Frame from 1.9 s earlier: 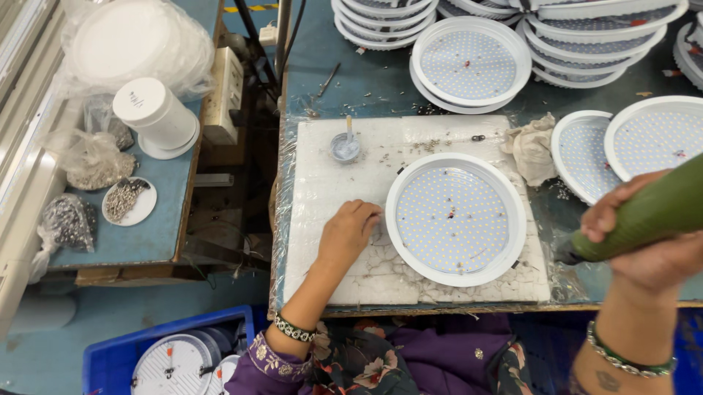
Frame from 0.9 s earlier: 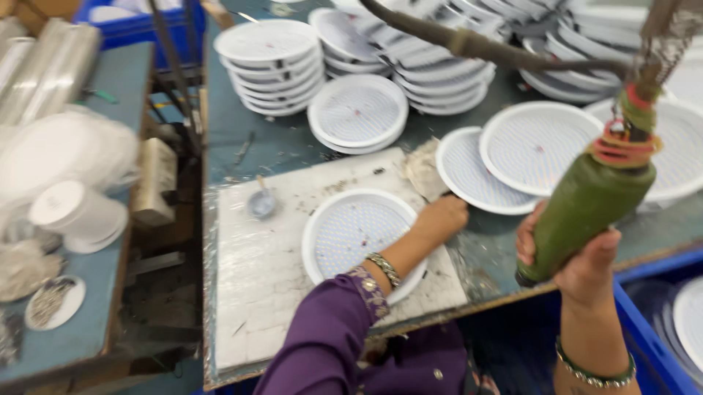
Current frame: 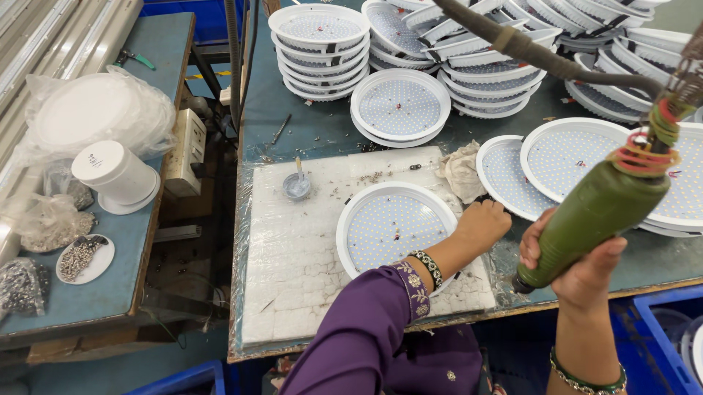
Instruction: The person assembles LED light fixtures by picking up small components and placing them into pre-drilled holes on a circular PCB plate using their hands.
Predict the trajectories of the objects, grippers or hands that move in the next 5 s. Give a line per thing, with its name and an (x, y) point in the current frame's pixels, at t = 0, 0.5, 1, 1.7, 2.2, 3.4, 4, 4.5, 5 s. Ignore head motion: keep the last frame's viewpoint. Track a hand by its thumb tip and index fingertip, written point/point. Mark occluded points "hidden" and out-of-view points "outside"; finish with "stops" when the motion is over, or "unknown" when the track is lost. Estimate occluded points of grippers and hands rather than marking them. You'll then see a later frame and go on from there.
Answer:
green electric screwdriver: (593, 214) (542, 197) (499, 174) (483, 178) (388, 182) (369, 186) (364, 189) (365, 223) (423, 172)
small metal screw: hidden hidden (408, 244) (394, 242) hidden hidden hidden hidden hidden
left hand: (495, 226)/(496, 224) (442, 224)/(440, 220) (399, 245)/(404, 241) (389, 243)/(391, 241) (341, 239)/(338, 209) (338, 228)/(327, 214) (344, 232)/(339, 219) stops
right hand: (631, 250)/(542, 234) (576, 230)/(498, 218) (530, 212)/(449, 194) (506, 216)/(430, 196) (402, 211)/(361, 193) (378, 208)/(346, 199) (370, 207)/(346, 201) (369, 240)/(345, 220) (436, 193)/(387, 186)

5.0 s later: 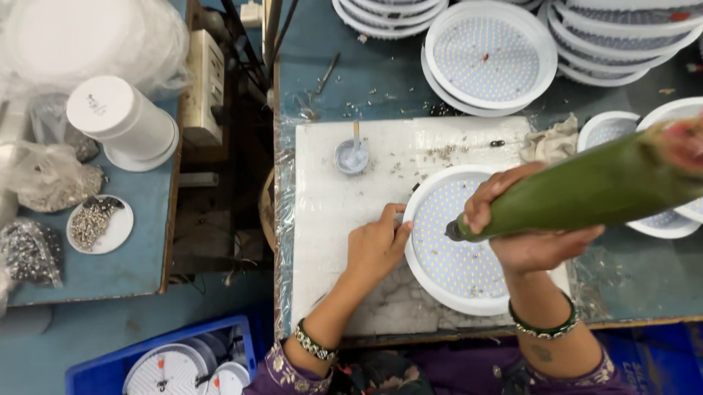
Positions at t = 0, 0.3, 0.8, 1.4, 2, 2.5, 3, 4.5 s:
green electric screwdriver: (577, 192) (592, 184) outside outside (621, 252) (638, 253) outside outside
left hand: (410, 223)/(402, 211) (420, 217)/(403, 205) (433, 206)/(419, 186) (474, 303)/(485, 293) (464, 294)/(468, 290) (455, 279)/(462, 264) (483, 259)/(482, 252) (442, 254)/(448, 245)
right hand: (604, 232)/(503, 195) (640, 225)/(531, 177) outside/(663, 229) outside/(692, 245) (658, 257)/(622, 239) (698, 257)/(621, 233) outside/(667, 263) outside/(656, 276)

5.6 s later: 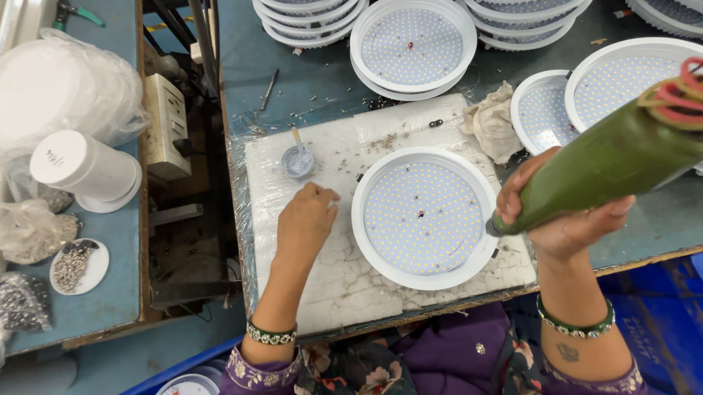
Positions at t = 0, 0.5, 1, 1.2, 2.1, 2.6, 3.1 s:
green electric screwdriver: (599, 165) (575, 151) (568, 154) (565, 158) (530, 142) (526, 151) (545, 153)
left hand: (341, 205)/(340, 196) (398, 153)/(393, 148) (396, 154)/(392, 152) (396, 158)/(393, 150) (396, 160)/(392, 155) (392, 158)/(388, 151) (393, 163)/(391, 157)
right hand: (640, 211)/(525, 193) (604, 189)/(517, 163) (600, 191)/(516, 169) (596, 189)/(506, 172) (558, 170)/(480, 164) (557, 174)/(479, 166) (583, 180)/(495, 171)

